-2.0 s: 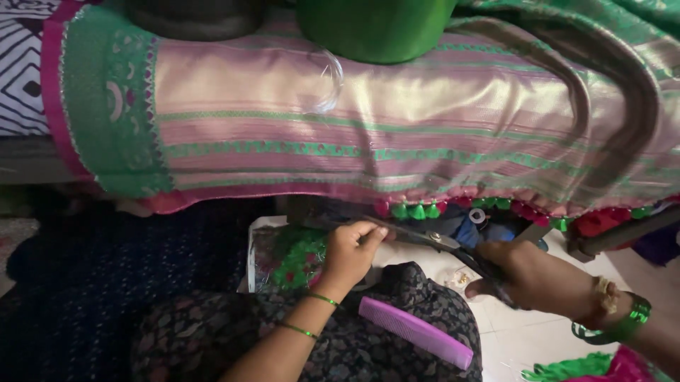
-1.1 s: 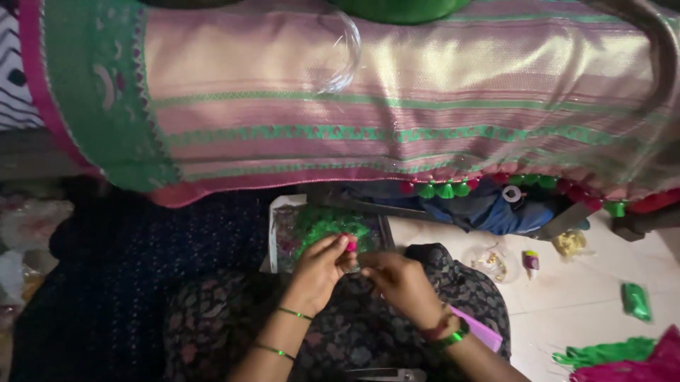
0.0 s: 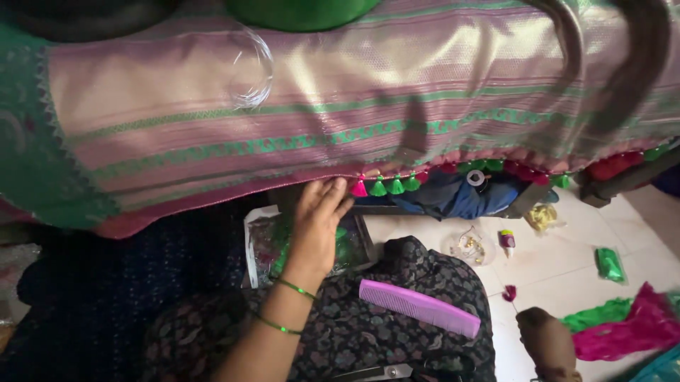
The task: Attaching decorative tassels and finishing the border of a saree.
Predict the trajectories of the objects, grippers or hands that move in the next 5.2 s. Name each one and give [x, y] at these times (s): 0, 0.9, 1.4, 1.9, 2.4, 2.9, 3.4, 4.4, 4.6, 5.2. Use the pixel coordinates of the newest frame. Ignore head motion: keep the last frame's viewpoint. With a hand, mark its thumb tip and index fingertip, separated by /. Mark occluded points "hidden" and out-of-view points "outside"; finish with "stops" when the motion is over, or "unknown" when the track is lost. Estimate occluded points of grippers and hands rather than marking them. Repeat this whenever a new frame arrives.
long pink silk thread bundle: [629, 329] [629, 329] [629, 329] [629, 329] [629, 329] [629, 329] [580, 287] [424, 274] [477, 280] [384, 303]
left hand: [334, 183]/[340, 174] [302, 240]/[291, 218] [249, 262]/[251, 255] [252, 276]/[257, 269] [265, 271]/[268, 267] [267, 275]/[270, 267] [268, 273]/[272, 265] [343, 314]/[343, 316] [312, 316]/[313, 316] [396, 294]/[404, 281]
right hand: [521, 317]/[519, 317] [515, 327]/[519, 325] [480, 299]/[484, 285] [506, 300]/[508, 303] [487, 310]/[489, 312] [515, 309]/[519, 311] [596, 290]/[605, 292] [551, 206]/[541, 209] [552, 220]/[542, 210] [403, 289]/[405, 278]

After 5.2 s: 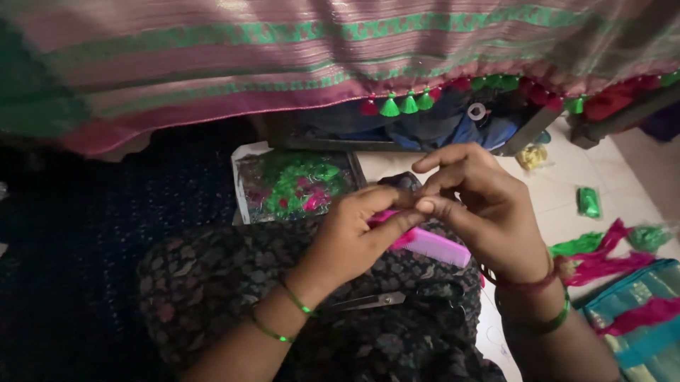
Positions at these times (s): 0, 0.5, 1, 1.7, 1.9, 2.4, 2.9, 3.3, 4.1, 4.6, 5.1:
pink plastic comb: [427, 243] [405, 245] [588, 247] [518, 204] [450, 212] [449, 218] [480, 219] [479, 223] [396, 239] stops
long pink silk thread bundle: [397, 228] [472, 204] [515, 189] [418, 226] [408, 230] [394, 237] [395, 235] [390, 234] hidden hidden hidden
left hand: [412, 215]/[420, 205] [519, 155]/[519, 147] [417, 224]/[420, 226] [342, 249]/[345, 254] [326, 250]/[330, 255] [311, 248]/[313, 254] [309, 245]/[311, 251] [300, 235]/[304, 240] [366, 211]/[370, 202] [395, 207]/[407, 213] [410, 203]/[413, 188]
right hand: [422, 208]/[424, 197] [424, 256]/[423, 229] [578, 275]/[587, 279] [504, 235]/[505, 239] [477, 250]/[481, 243] [477, 254]/[480, 252] [478, 258]/[482, 254] [488, 259]/[492, 253] [384, 215]/[377, 204] [412, 195]/[408, 192] [402, 192]/[399, 183]

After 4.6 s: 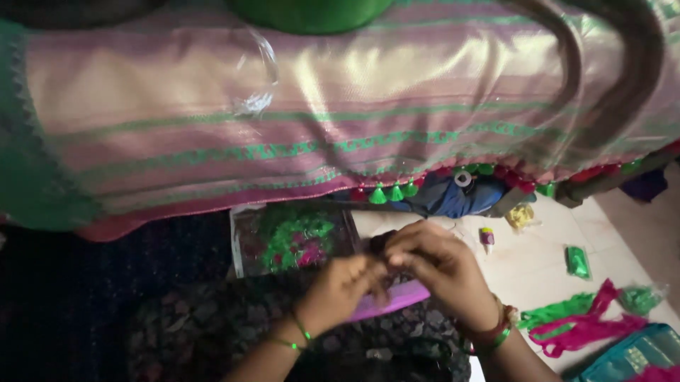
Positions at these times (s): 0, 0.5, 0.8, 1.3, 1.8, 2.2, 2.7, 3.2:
long pink silk thread bundle: hidden hidden [449, 246] [515, 251] hidden hidden hidden [353, 244]
pink and green silk saree: [319, 111] [319, 111] [319, 111] [339, 105] [339, 109] stops
left hand: [381, 270]/[393, 275] [394, 270]/[398, 252] [376, 276]/[366, 276] [395, 191]/[394, 185] [340, 206]/[347, 200] [345, 228]/[347, 217] [348, 230]/[351, 226] [346, 216]/[359, 227]
right hand: [395, 264]/[392, 261] [386, 260]/[384, 250] [583, 192]/[575, 198] [549, 205]/[546, 204] [382, 228]/[374, 227] [375, 233]/[363, 230] [375, 231]/[368, 228] [365, 241]/[368, 225]

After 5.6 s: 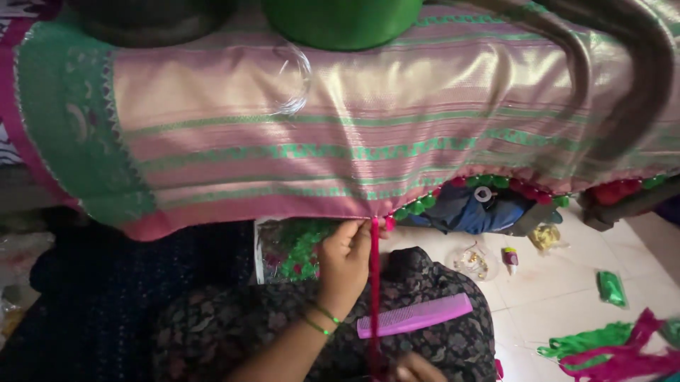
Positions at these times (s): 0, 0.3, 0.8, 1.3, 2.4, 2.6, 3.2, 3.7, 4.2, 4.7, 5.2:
pink plastic comb: [414, 315] [414, 315] [414, 315] [406, 299] [423, 249] [423, 223] [405, 295] [400, 349] stops
long pink silk thread bundle: [375, 292] [370, 241] [357, 266] [354, 232] [366, 223] [353, 257] [356, 237] [363, 232] [380, 228] [372, 245] [379, 233]
left hand: [373, 226]/[375, 227] [366, 229]/[379, 233] [347, 218]/[347, 209] [371, 199]/[371, 199] [371, 203]/[376, 210] [372, 201]/[374, 209] [371, 207]/[374, 216] [360, 245]/[369, 247] [372, 229]/[380, 224] [378, 220]/[388, 227] [379, 219]/[369, 238]
right hand: [406, 369]/[404, 373] [386, 299]/[379, 285] [382, 218]/[371, 229] [412, 321]/[396, 304] [445, 254]/[418, 241] [444, 242]/[420, 227] [424, 319]/[404, 304] [382, 218]/[365, 234] [387, 228]/[369, 236] [419, 236]/[426, 223] [318, 114]/[303, 99]

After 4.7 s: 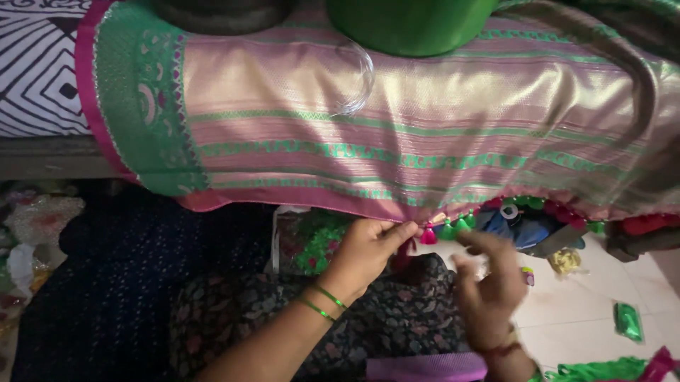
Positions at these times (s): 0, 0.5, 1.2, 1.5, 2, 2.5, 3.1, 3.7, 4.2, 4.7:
long pink silk thread bundle: [405, 253] [413, 240] [411, 250] [411, 242] [407, 237] [410, 239] [412, 242] [403, 249] [396, 237] hidden
thin silver thread strand: hidden [367, 103] [416, 200] [408, 194] [408, 267] [393, 261] [400, 262] [423, 248] hidden hidden
left hand: [414, 227]/[422, 235] [416, 227]/[402, 244] [418, 227]/[423, 238] [413, 223]/[418, 237] [397, 222]/[407, 227] [398, 221]/[407, 226] [407, 222]/[415, 233] [406, 226]/[411, 235] [403, 230]/[399, 230] [396, 229]/[398, 228]
right hand: [458, 249]/[467, 237] [384, 117]/[374, 100] [445, 283]/[437, 275] [510, 195]/[497, 197] [484, 273]/[475, 278] [527, 277]/[518, 269] [418, 284]/[424, 249] [450, 257]/[437, 241] [443, 233]/[420, 224] [396, 223]/[382, 201]

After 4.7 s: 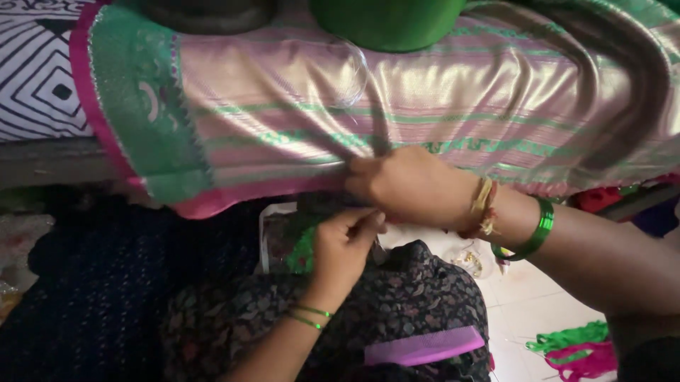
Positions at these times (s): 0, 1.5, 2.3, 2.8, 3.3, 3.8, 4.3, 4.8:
long pink silk thread bundle: hidden hidden hidden [377, 229] [381, 214] [379, 235] [369, 224] [393, 214]
thin silver thread strand: hidden hidden hidden [386, 219] [382, 213] [380, 210] [379, 206] [397, 216]
pink and green silk saree: [391, 119] [382, 119] [382, 118] [377, 124] [374, 121] [381, 118] [374, 118] [374, 120]
left hand: [379, 219]/[381, 218] [378, 226]/[378, 226] [366, 220]/[368, 210] [384, 234]/[376, 232] [380, 219]/[370, 221] [379, 219]/[385, 212] [362, 208]/[361, 207] [392, 222]/[389, 216]
right hand: [380, 212]/[365, 192] [384, 235]/[380, 212] [359, 205]/[351, 196] [394, 221]/[389, 222] [391, 217]/[388, 218] [394, 213]/[391, 210] [389, 211]/[391, 210] [421, 232]/[406, 221]

